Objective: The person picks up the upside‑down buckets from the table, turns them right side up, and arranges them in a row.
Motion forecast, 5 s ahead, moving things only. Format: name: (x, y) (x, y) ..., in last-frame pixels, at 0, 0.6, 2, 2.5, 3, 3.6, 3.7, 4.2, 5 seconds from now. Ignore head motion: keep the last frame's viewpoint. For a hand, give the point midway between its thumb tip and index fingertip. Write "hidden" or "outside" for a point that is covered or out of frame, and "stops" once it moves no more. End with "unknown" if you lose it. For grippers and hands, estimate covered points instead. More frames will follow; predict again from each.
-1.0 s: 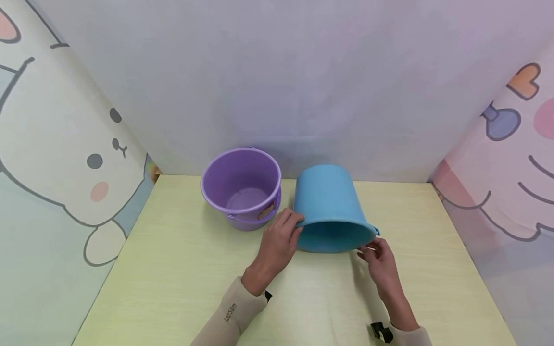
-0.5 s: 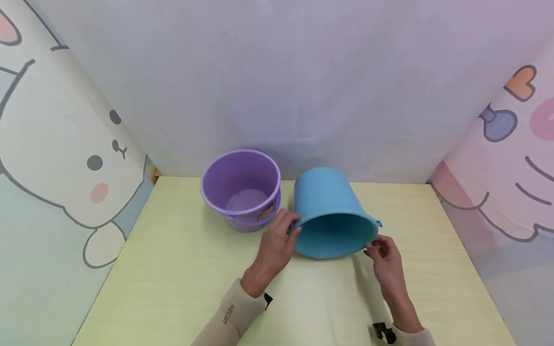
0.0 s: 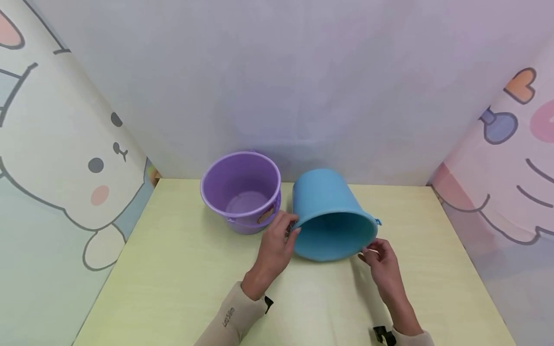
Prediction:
blue plastic bucket: (332, 214) (330, 217) (332, 217) (332, 215) (332, 210) (331, 205) (331, 203) (330, 198) (326, 194)
left hand: (301, 228) (299, 227) (294, 221) (293, 217) (292, 214) (293, 211) (294, 210) (296, 204) (294, 197)
right hand: (368, 246) (368, 246) (376, 238) (376, 233) (378, 224) (375, 214) (375, 212) (374, 202) (369, 193)

